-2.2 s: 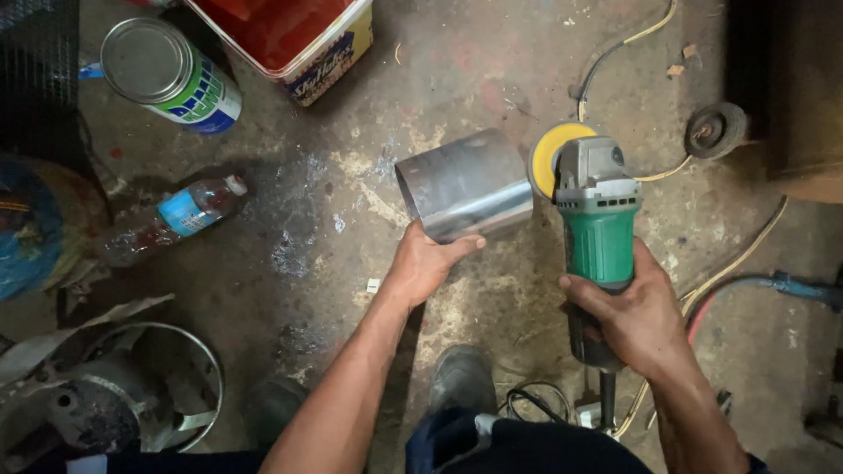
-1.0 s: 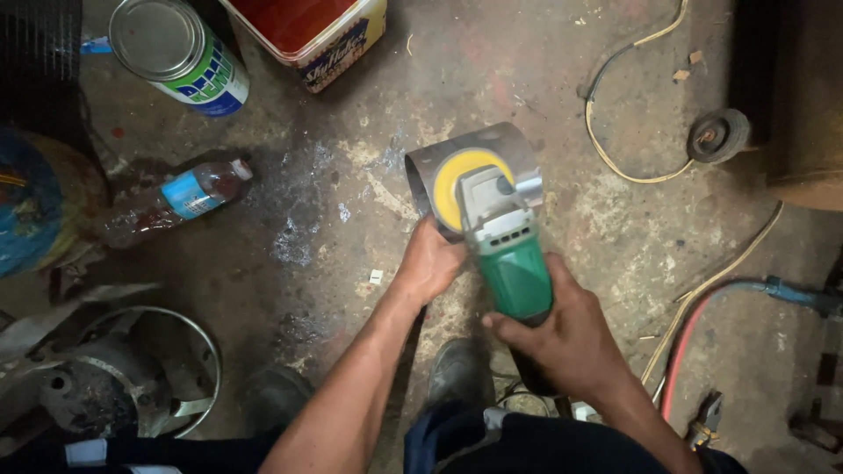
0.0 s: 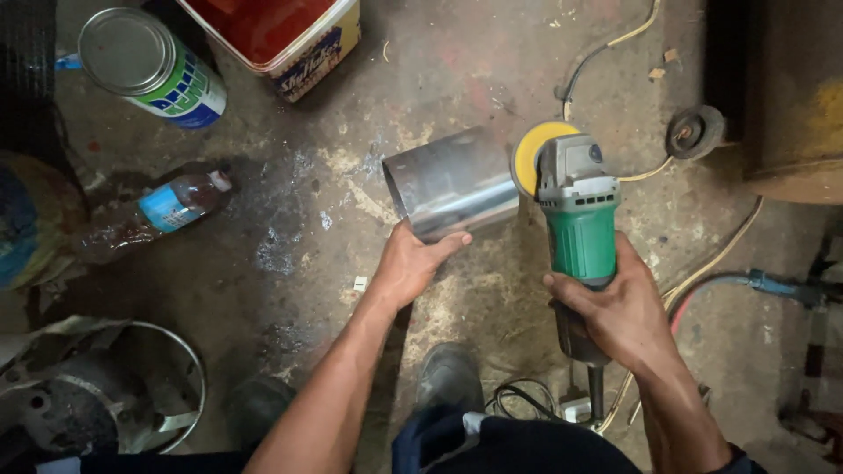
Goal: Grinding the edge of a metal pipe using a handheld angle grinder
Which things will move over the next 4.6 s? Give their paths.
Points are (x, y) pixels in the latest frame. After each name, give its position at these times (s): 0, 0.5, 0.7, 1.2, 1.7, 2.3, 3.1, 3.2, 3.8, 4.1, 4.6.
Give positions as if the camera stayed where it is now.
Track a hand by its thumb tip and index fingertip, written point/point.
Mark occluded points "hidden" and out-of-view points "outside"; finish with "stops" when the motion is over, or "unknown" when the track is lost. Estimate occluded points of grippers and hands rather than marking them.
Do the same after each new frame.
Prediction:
green angle grinder with yellow disc: (580, 232) (548, 242) (519, 254) (525, 253) (583, 235) (535, 243) (582, 235) (598, 236) (545, 236) (485, 262) (576, 230)
right hand: (529, 285)/(564, 256) (513, 302)/(550, 261) (489, 309)/(525, 266) (480, 313)/(517, 267) (528, 289)/(566, 256) (505, 301)/(545, 259) (534, 293)/(573, 258) (562, 281)/(592, 262) (515, 286)/(545, 255) (464, 319)/(499, 279) (545, 279)/(576, 251)

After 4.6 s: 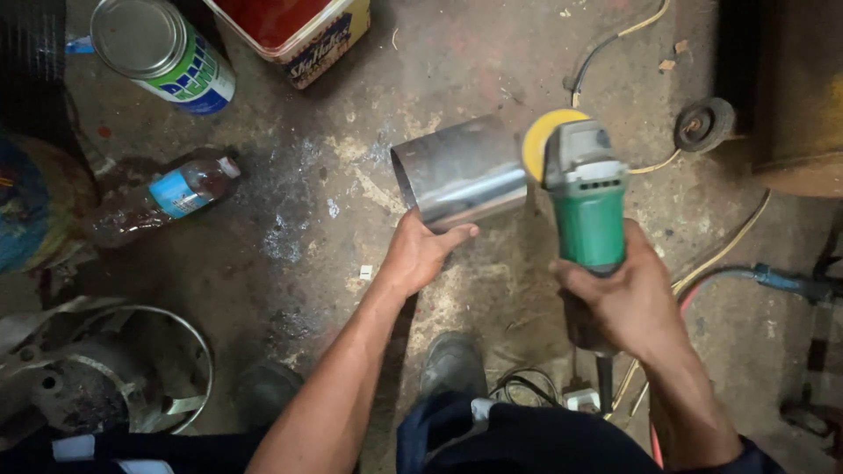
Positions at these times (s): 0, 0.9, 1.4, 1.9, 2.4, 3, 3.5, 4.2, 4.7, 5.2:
green angle grinder with yellow disc: (587, 219) (492, 251) (588, 213) (593, 209) (546, 224) (508, 241) (611, 215) (542, 228) (510, 242) (610, 216)
right hand: (555, 267)/(587, 239) (470, 308)/(503, 268) (556, 262)/(585, 235) (560, 259)/(590, 230) (520, 277)/(548, 240) (490, 294)/(519, 264) (578, 264)/(610, 242) (517, 282)/(548, 246) (488, 298)/(517, 261) (581, 268)/(609, 241)

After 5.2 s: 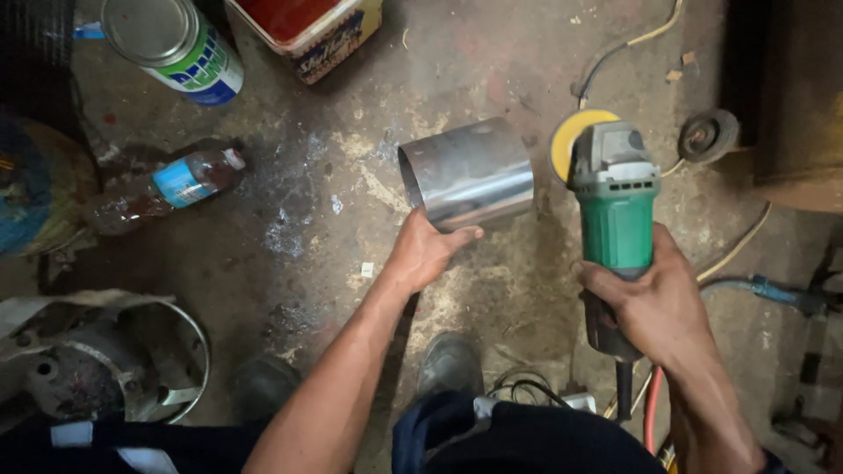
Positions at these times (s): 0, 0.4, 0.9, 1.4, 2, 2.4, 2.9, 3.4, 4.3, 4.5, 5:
green angle grinder with yellow disc: (615, 220) (587, 212) (515, 238) (534, 234) (600, 211) (576, 216) (495, 245) (593, 215) (566, 214) (528, 228) (524, 230)
left hand: (484, 229)/(473, 215) (483, 229)/(473, 207) (482, 232)/(482, 201) (482, 231)/(480, 208) (482, 228)/(477, 209) (481, 232)/(474, 209) (472, 231)/(482, 210) (479, 230)/(475, 208) (480, 232)/(470, 202) (481, 230)/(476, 198) (483, 228)/(477, 202)
right hand: (584, 271)/(613, 245) (555, 262)/(588, 236) (497, 295)/(531, 263) (514, 288)/(543, 256) (566, 259)/(598, 233) (547, 265)/(578, 240) (477, 306)/(513, 265) (563, 267)/(595, 236) (535, 268)/(568, 236) (507, 285)/(535, 252) (503, 288)/(533, 252)

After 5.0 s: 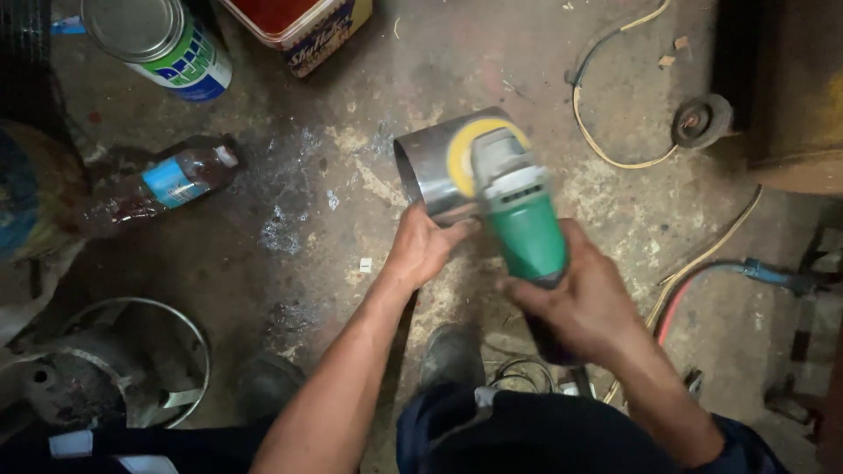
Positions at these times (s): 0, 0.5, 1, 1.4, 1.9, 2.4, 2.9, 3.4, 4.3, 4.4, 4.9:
green angle grinder with yellow disc: (523, 225) (608, 201) (583, 202) (511, 223) (551, 212) (601, 197) (557, 205) (496, 230) (596, 191) (591, 191) (516, 218)
left hand: (481, 224)/(474, 198) (482, 223)/(470, 202) (482, 223)/(471, 208) (482, 225)/(475, 196) (484, 222)/(481, 202) (482, 224)/(474, 199) (480, 222)/(468, 198) (464, 224)/(475, 224) (480, 221)/(464, 198) (482, 222)/(459, 198) (479, 224)/(476, 194)
right hand: (504, 284)/(532, 247) (576, 254)/(606, 225) (555, 255)/(583, 227) (491, 283)/(522, 245) (531, 273)/(558, 232) (569, 249)/(602, 228) (527, 262)/(567, 237) (478, 290)/(513, 251) (560, 243)/(596, 216) (557, 245)/(592, 216) (494, 278)/(527, 247)

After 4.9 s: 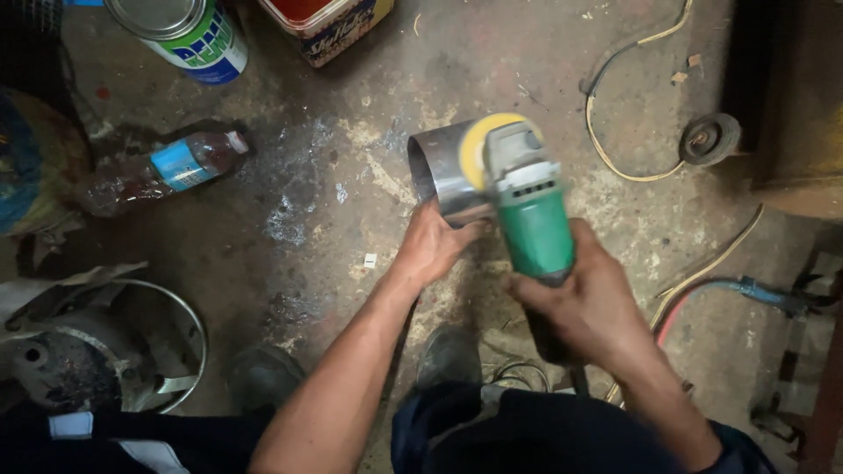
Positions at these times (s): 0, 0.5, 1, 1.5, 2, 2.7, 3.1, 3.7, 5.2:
green angle grinder with yellow disc: (533, 221) (564, 213) (585, 239) (516, 254) (508, 257) (512, 263) (508, 263) (591, 259) (592, 237)
left hand: (492, 225)/(490, 195) (492, 224)/(486, 202) (496, 228)/(484, 204) (472, 232)/(471, 208) (471, 234)/(469, 208) (477, 230)/(472, 208) (484, 235)/(472, 208) (459, 190)/(469, 196) (493, 229)/(479, 198)
right hand: (509, 280)/(542, 251) (534, 273)/(565, 243) (546, 294)/(579, 259) (488, 305)/(533, 278) (481, 309)/(525, 283) (484, 313)/(529, 283) (482, 313)/(528, 282) (548, 296)/(576, 284) (549, 278)/(594, 258)

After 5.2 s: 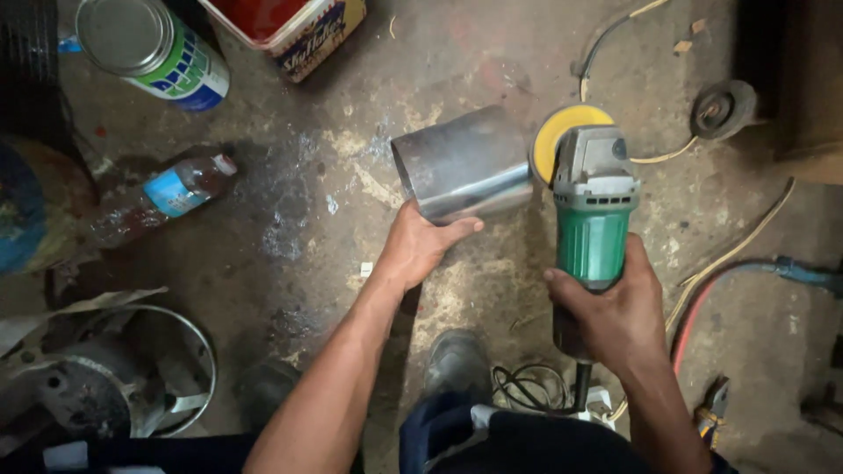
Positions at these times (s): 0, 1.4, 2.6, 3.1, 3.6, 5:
green angle grinder with yellow disc: (591, 230) (502, 267) (563, 238) (502, 265) (619, 232) (495, 264)
left hand: (483, 230)/(469, 199) (478, 238)/(468, 208) (471, 245)/(458, 221) (479, 235)/(469, 207) (476, 230)/(457, 203) (474, 230)/(468, 213)
right hand: (548, 278)/(597, 252) (474, 321)/(515, 274) (522, 293)/(568, 253) (476, 319)/(521, 276) (580, 273)/(617, 258) (467, 318)/(512, 277)

